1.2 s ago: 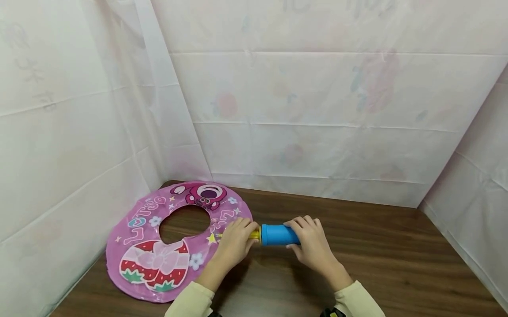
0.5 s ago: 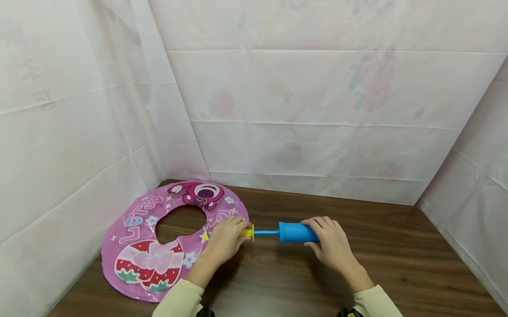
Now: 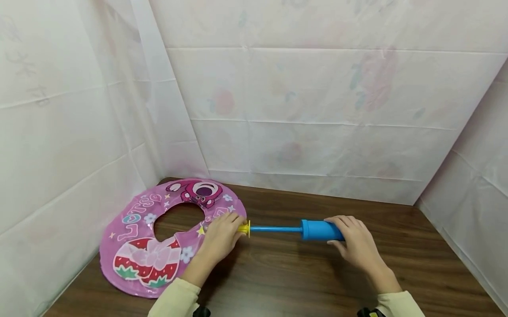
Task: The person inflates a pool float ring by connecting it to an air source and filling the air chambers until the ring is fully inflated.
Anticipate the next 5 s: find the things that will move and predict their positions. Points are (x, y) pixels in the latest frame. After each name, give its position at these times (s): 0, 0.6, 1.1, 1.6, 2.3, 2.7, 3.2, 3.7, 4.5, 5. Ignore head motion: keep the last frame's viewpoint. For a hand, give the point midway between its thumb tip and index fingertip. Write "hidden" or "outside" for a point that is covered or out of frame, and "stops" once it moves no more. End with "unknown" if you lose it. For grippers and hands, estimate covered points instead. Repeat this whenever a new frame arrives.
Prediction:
blue and yellow hand air pump: (305, 230) (290, 232) (272, 238) (265, 239) (290, 241) (305, 242) (294, 239) (275, 237) (271, 235) (292, 235)
right hand: (320, 232) (303, 235) (279, 243) (270, 244) (304, 247) (321, 248) (307, 243) (283, 242) (280, 240) (306, 239)

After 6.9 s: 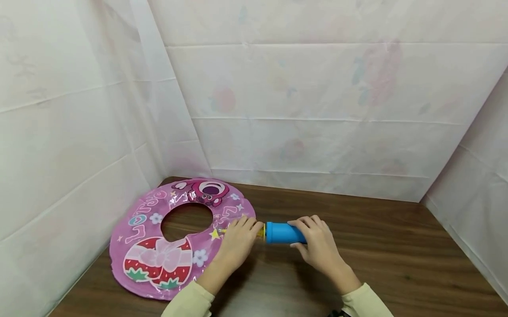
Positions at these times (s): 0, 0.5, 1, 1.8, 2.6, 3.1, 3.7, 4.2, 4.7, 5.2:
blue and yellow hand air pump: (277, 232) (291, 234) (311, 237) (309, 238) (285, 234) (277, 237) (287, 238) (309, 240) (322, 236) (305, 240)
right hand: (283, 235) (302, 238) (325, 241) (321, 242) (290, 237) (281, 240) (294, 241) (321, 244) (336, 240) (317, 244)

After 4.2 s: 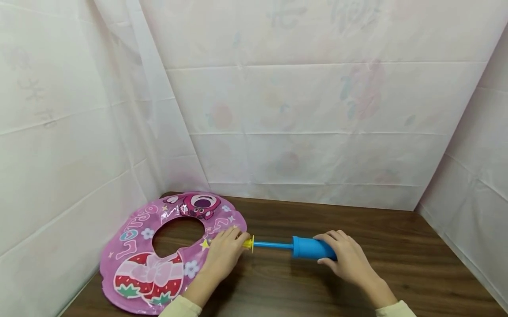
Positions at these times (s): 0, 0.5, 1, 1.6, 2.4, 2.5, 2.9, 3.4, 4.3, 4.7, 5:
blue and yellow hand air pump: (298, 247) (310, 242) (294, 247) (272, 247) (285, 243) (290, 243) (309, 245) (310, 242) (285, 242) (274, 243) (271, 241)
right hand: (310, 250) (323, 246) (306, 250) (277, 251) (297, 246) (303, 245) (324, 248) (324, 245) (294, 244) (278, 245) (276, 244)

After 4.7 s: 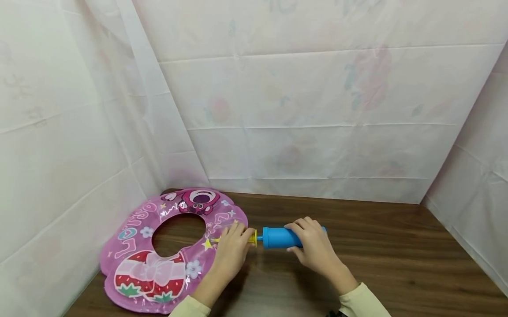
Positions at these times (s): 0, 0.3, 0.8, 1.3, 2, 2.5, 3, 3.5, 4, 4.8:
blue and yellow hand air pump: (275, 238) (272, 236) (290, 235) (311, 234) (292, 236) (275, 239) (275, 237) (297, 234) (313, 234) (285, 239)
right hand: (279, 240) (277, 238) (301, 237) (326, 235) (303, 238) (280, 242) (283, 239) (311, 236) (327, 237) (292, 243)

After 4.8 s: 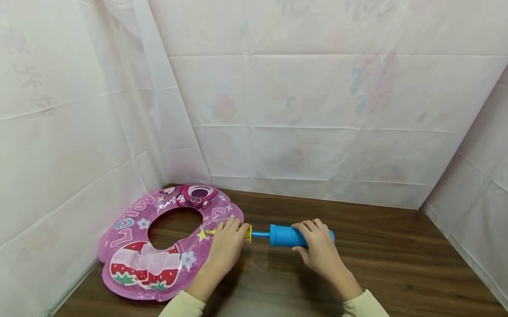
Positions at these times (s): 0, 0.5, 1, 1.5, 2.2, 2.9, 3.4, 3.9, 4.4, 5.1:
blue and yellow hand air pump: (279, 235) (265, 239) (269, 240) (294, 244) (298, 241) (268, 241) (267, 238) (290, 239) (308, 238) (283, 234)
right hand: (286, 239) (268, 243) (276, 244) (306, 249) (309, 245) (272, 245) (273, 242) (300, 242) (320, 240) (292, 237)

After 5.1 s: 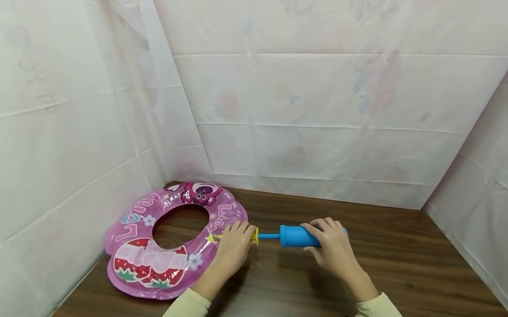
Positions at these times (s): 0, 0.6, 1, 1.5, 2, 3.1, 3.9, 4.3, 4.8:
blue and yellow hand air pump: (287, 236) (269, 243) (279, 244) (302, 244) (300, 246) (272, 239) (302, 238) (306, 238) (287, 234)
right hand: (297, 239) (274, 247) (288, 247) (314, 249) (311, 251) (277, 241) (314, 241) (316, 240) (293, 235)

